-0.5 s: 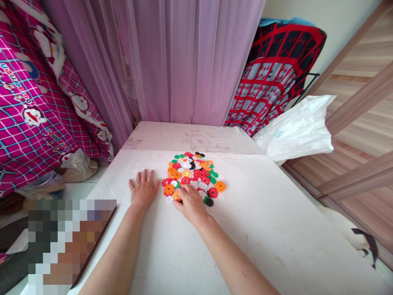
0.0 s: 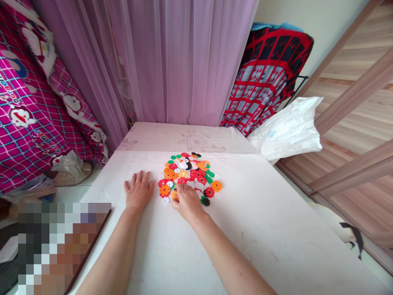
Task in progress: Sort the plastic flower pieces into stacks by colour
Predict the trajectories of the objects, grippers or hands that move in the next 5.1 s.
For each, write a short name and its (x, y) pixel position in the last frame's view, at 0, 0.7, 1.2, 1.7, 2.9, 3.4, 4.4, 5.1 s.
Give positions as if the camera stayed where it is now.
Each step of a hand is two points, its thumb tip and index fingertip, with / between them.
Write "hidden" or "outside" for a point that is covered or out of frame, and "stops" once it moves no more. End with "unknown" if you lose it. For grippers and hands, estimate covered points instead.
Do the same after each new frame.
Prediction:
orange flower piece: (174, 195) (218, 183) (218, 184) (216, 185) (216, 185) (216, 185) hidden hidden
orange flower piece: (165, 191) (165, 191) (165, 191) (163, 192) (164, 189) (221, 180) (218, 182) (216, 184)
right hand: (176, 198)/(175, 190) (217, 187)/(217, 176) (215, 183)/(212, 177) (166, 193)/(159, 189) (161, 194)/(160, 186) (220, 182)/(222, 171) (215, 186)/(216, 175) (168, 200)/(166, 188)

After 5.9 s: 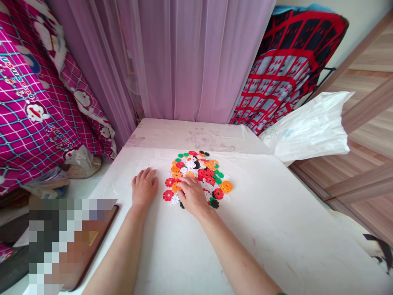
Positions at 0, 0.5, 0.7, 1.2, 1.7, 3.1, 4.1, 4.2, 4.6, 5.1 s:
orange flower piece: hidden (175, 177) (178, 178) (231, 181) (227, 183) (226, 185) (226, 185) (226, 185) hidden hidden
orange flower piece: (176, 188) (176, 188) (176, 188) (176, 188) (176, 188) (180, 185) (174, 190) (175, 191) (227, 183) (226, 183)
right hand: (178, 190)/(174, 187) (174, 192)/(175, 184) (176, 190)/(174, 182) (229, 184)/(231, 175) (226, 186)/(226, 176) (179, 190)/(183, 184) (172, 193)/(176, 186) (174, 192)/(178, 186) (226, 186)/(230, 181) (226, 187)/(229, 182)

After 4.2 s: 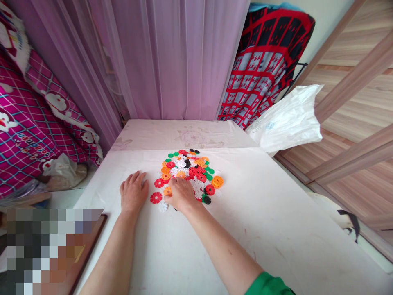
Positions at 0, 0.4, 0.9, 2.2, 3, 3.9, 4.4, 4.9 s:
orange flower piece: (168, 192) (219, 178) (218, 179) (218, 181) hidden hidden hidden hidden
light orange flower piece: (181, 175) (181, 175) (181, 175) (182, 174) (220, 179) stops
right hand: (166, 194)/(170, 186) (218, 182)/(221, 176) (218, 183)/(220, 177) (181, 180)/(180, 173) (220, 183)/(219, 174) (228, 180)/(224, 181) (173, 178)/(172, 180) (162, 179)/(167, 171)

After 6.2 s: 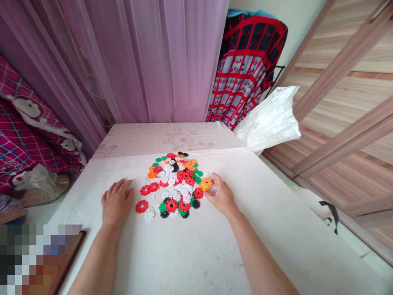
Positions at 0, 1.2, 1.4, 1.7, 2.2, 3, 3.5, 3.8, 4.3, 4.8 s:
stack of orange flower pieces: (206, 184) (216, 177) (217, 172) (214, 166) stops
pile of mixed-colour flower pieces: (173, 187) (173, 187) (173, 187) (173, 187) (173, 187) (171, 187) (174, 196) (175, 195) (175, 197) (172, 198)
left hand: (131, 188)/(131, 181) (130, 188)/(131, 181) (131, 188)/(131, 182) (130, 188)/(130, 182) (130, 188)/(130, 182) (156, 171)/(155, 164) (165, 184)/(166, 181) (163, 171)/(160, 164) (164, 178)/(168, 171) (177, 228)/(173, 189)
right hand: (207, 192)/(211, 174) (215, 183)/(220, 168) (215, 178)/(220, 165) (212, 172)/(217, 159) (216, 176)/(214, 169) (184, 161)/(184, 156) (174, 183)/(168, 178) (175, 154)/(174, 149) (177, 174)/(170, 175) (182, 219)/(179, 189)

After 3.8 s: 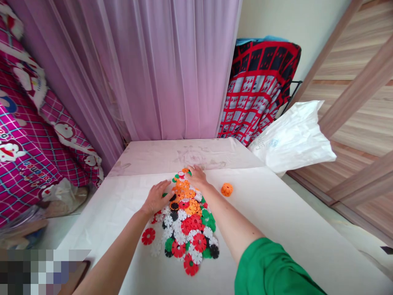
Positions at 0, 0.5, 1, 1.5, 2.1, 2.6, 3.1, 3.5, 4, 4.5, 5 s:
pile of mixed-colour flower pieces: (185, 221) (185, 225) (182, 226) (181, 216) (180, 217) (181, 217) (179, 217) stops
orange flower piece: hidden hidden hidden hidden hidden hidden hidden hidden (189, 203) (187, 204) (213, 198)
left hand: (173, 192)/(171, 184) (174, 200)/(179, 193) (186, 266)/(183, 214) (181, 216)/(177, 197) (172, 216)/(170, 203) (152, 209)/(153, 201) (141, 208)/(142, 200) (143, 207)/(146, 199) (132, 207)/(133, 199) (135, 207)/(136, 199) (136, 206)/(136, 199)
right hand: (186, 173)/(185, 168) (187, 196)/(180, 197) (192, 255)/(189, 215) (195, 194)/(195, 186) (190, 212)/(183, 211) (203, 209)/(198, 209) (182, 256)/(190, 216) (198, 212)/(195, 204) (187, 205)/(184, 200) (185, 207)/(185, 198) (212, 201)/(215, 194)

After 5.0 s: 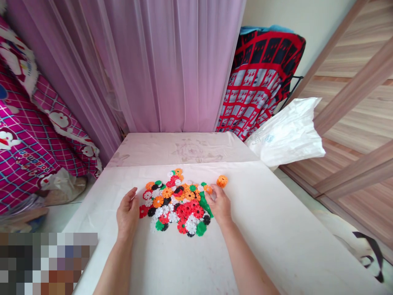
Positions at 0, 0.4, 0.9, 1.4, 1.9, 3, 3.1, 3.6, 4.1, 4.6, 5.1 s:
orange flower piece: (208, 189) (190, 195) (209, 195) (210, 196) (210, 196) (210, 196) (210, 196) hidden hidden hidden hidden
orange flower piece: hidden hidden (187, 198) (186, 198) (185, 199) (211, 194) stops
orange flower piece: hidden hidden hidden hidden hidden (190, 202) (190, 202) (190, 202) (190, 202) (190, 201) (212, 193)
right hand: (207, 192)/(210, 186) (191, 198)/(191, 190) (211, 198)/(209, 194) (184, 201)/(184, 197) (182, 202)/(182, 195) (210, 198)/(209, 191) (210, 198)/(209, 192) (189, 202)/(185, 202) (192, 202)/(186, 203) (189, 205)/(185, 198) (212, 197)/(212, 190)

